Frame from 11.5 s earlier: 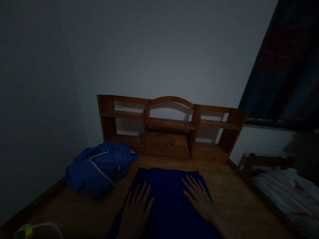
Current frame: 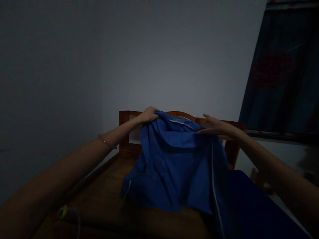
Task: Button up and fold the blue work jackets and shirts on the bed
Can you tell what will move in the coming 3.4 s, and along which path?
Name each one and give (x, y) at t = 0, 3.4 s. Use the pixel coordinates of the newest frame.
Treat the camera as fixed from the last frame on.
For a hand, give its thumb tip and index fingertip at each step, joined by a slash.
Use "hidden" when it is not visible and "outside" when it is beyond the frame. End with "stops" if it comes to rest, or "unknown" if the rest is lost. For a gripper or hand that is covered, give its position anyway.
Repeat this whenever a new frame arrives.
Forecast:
blue work shirt with neon stripe: (178, 166) (189, 121)

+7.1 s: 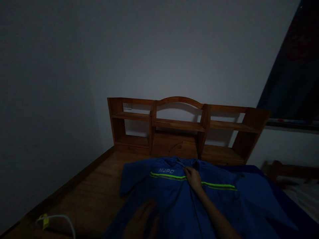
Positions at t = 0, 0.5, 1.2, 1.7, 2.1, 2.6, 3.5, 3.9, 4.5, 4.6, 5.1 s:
blue work shirt with neon stripe: (185, 202) (184, 197) (183, 192) (184, 190) (184, 191) (186, 192) (183, 194) stops
left hand: (164, 211)/(165, 193) (162, 182)/(163, 168) (181, 176)/(182, 172) (180, 175)/(180, 175) (181, 174)/(179, 174) (180, 174)/(180, 176) (184, 175)/(182, 175) (183, 176)/(183, 177) (183, 177)/(183, 174) stops
right hand: (184, 168)/(183, 170) (195, 180)/(194, 172) (191, 178)/(187, 176) (191, 181)/(189, 173) (191, 180)/(188, 179) (189, 175)/(186, 174) (187, 176)/(186, 177) stops

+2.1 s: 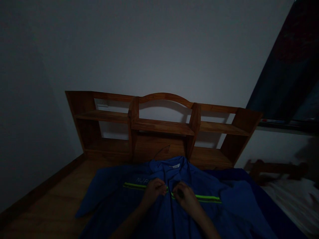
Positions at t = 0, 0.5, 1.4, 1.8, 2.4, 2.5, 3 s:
blue work shirt with neon stripe: (168, 209) (171, 212) (168, 214) (167, 215) stops
left hand: (167, 186)/(164, 186) (166, 186)/(165, 188) (169, 188)/(168, 189) (168, 190)/(168, 190) (168, 191)/(169, 187) (169, 192)/(169, 187) (169, 193)/(171, 189)
right hand: (178, 194)/(174, 194) (175, 190)/(171, 189) stops

